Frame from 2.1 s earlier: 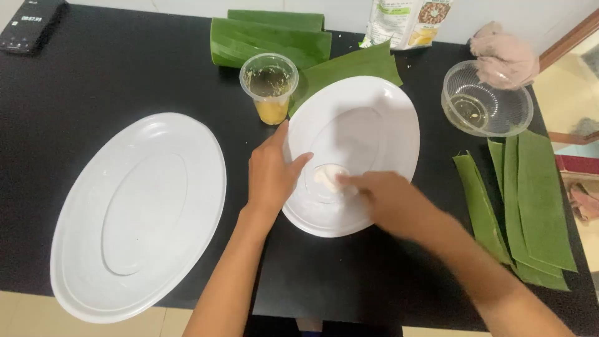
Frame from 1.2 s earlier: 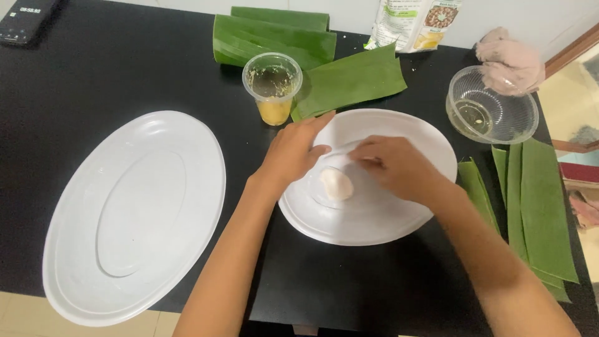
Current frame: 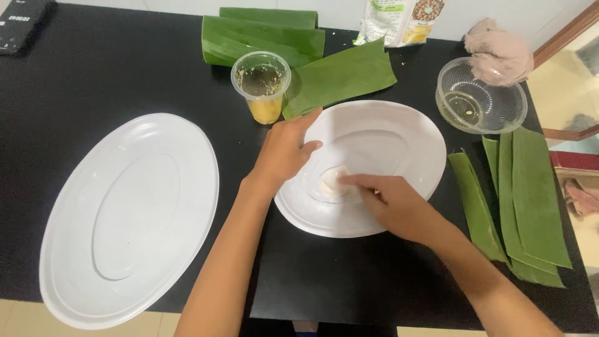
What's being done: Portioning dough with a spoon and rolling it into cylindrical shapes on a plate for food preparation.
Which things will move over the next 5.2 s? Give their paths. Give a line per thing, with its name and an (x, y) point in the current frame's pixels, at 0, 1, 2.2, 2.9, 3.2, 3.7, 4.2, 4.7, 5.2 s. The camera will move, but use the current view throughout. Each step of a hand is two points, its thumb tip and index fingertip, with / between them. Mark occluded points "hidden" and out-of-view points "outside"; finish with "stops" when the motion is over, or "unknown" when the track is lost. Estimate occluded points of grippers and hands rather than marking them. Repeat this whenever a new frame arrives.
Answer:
small white oval plate: (360, 168) (348, 161) (347, 156) (343, 151) (344, 152) stops
white dough piece: (335, 181) (329, 180) (327, 179) (329, 176) (328, 177) (322, 169) (319, 171) (326, 172) (325, 173)
white plastic spoon: (352, 186) (351, 171) (346, 186) (375, 160) (370, 177) (352, 170) (355, 162) (357, 155) (349, 176)
left hand: (318, 143)/(318, 110) (302, 143)/(292, 114) (297, 147)/(281, 119) (296, 147)/(278, 120) (295, 148)/(277, 121) (298, 149)/(282, 120) (297, 147)/(282, 120) (299, 148)/(283, 119) (296, 151)/(279, 123)
right hand: (363, 188)/(342, 177) (366, 173)/(355, 173) (356, 189)/(339, 180) (387, 166)/(378, 156) (383, 179)/(379, 187) (359, 169)/(354, 173) (348, 188)/(326, 176) (378, 170)/(362, 157) (358, 180)/(346, 173)

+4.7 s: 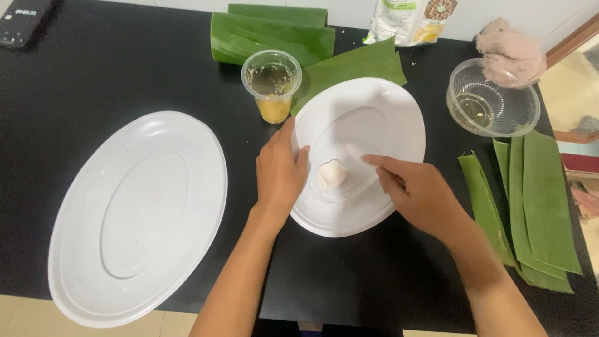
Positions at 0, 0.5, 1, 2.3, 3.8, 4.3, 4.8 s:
white plastic spoon: (363, 156) (357, 177) (349, 173) (367, 128) stops
left hand: (305, 149)/(289, 120) (302, 152)/(284, 124) (302, 151)/(284, 123) (296, 142)/(288, 120) (321, 133)/(349, 109) (311, 110)/(336, 77) (309, 124)/(336, 91)
right hand: (384, 172)/(368, 158) (364, 181)/(351, 174) (363, 181)/(353, 170) (318, 190)/(315, 170) (339, 165)/(333, 108) (307, 168)/(314, 106) (327, 127)/(337, 64)

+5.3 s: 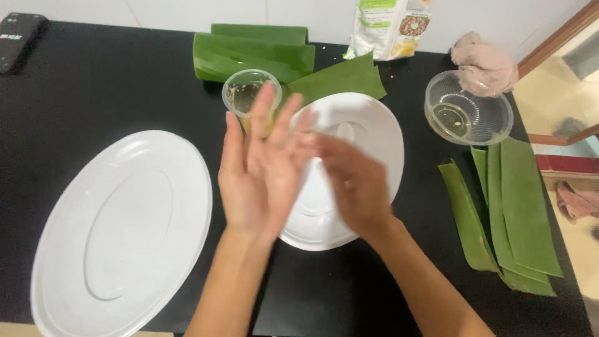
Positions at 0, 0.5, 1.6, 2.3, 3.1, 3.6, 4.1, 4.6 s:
small white oval plate: (332, 171) (332, 171) (333, 180) (332, 181) (338, 184) stops
white dough piece: hidden (301, 188) (323, 206) (316, 212) (314, 207) (312, 210) (321, 179) (321, 174)
left hand: (239, 124)/(273, 94) (268, 202)/(248, 186) (262, 192)/(257, 184) (261, 192)/(254, 184) (266, 192)/(262, 184) (265, 192)/(260, 184) (258, 177)/(258, 168) (298, 129)/(341, 124)
right hand: (323, 164)/(308, 144) (296, 200)/(293, 180) (337, 229)/(322, 221) (330, 228)/(317, 227) (321, 219)/(304, 220) (327, 222)/(308, 223) (336, 184)/(319, 157) (327, 182)/(317, 152)

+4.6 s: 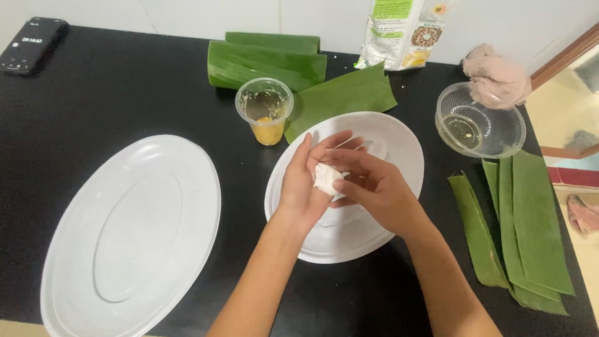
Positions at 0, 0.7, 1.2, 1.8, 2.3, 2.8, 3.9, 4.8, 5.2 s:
white dough piece: (328, 179) (322, 181) (314, 188) (317, 182) (312, 179) hidden hidden (356, 187) (337, 172)
left hand: (306, 133)/(349, 130) (296, 136)/(341, 124) (298, 138)/(333, 125) (310, 140)/(324, 123) (297, 133)/(326, 126) (300, 147)/(360, 133) (306, 138)/(351, 110) (366, 157)/(377, 132) (358, 177)/(350, 124)
right hand: (334, 187)/(324, 157) (321, 190)/(312, 172) (316, 193)/(304, 172) (332, 188)/(324, 181) (340, 194)/(329, 179) (319, 192)/(315, 144) (321, 167)/(337, 108) (372, 145)/(374, 81) (330, 198)/(339, 140)

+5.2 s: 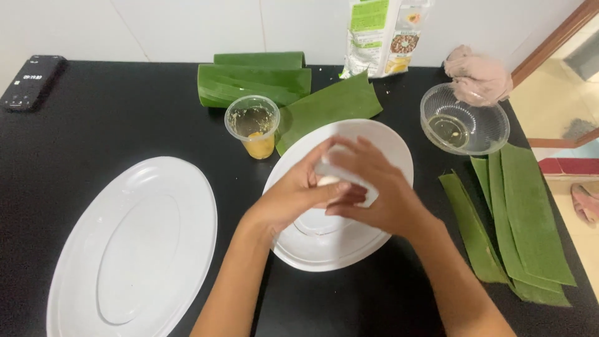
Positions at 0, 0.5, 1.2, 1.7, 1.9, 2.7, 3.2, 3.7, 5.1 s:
white dough piece: (328, 183) (342, 189) (339, 196) (343, 198) (343, 199) (336, 184) (337, 174) stops
left hand: (348, 188)/(337, 136) (342, 193)/(332, 150) (347, 196)/(331, 152) (349, 204)/(329, 153) (345, 203)/(328, 153) (328, 185)/(334, 169) (318, 174)/(317, 162) (322, 186)/(323, 170) (313, 180)/(314, 165)
right hand: (324, 209)/(327, 153) (333, 204)/(334, 167) (330, 205)/(326, 177) (326, 207)/(319, 183) (326, 206)/(317, 179) (342, 194)/(337, 172) (355, 182)/(352, 165) (364, 180)/(359, 163) (365, 176)/(358, 162)

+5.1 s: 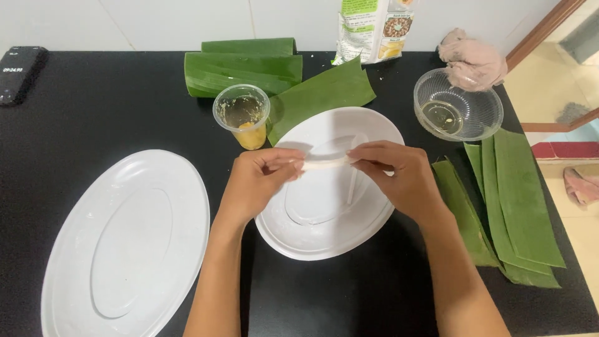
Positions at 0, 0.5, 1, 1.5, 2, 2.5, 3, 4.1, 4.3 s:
left hand: (303, 168)/(304, 154) (331, 171)/(328, 149) (314, 171)/(311, 153) (295, 166)/(296, 152) (329, 180)/(329, 157) (317, 166)/(319, 153) (300, 164)/(299, 148) (325, 164)/(324, 148) (319, 166)/(317, 152)
right hand: (355, 164)/(348, 149) (333, 167)/(323, 162) (341, 171)/(333, 153) (358, 163)/(354, 147) (336, 171)/(335, 158) (338, 174)/(335, 155) (357, 165)/(351, 148) (334, 177)/(331, 150) (343, 172)/(338, 153)

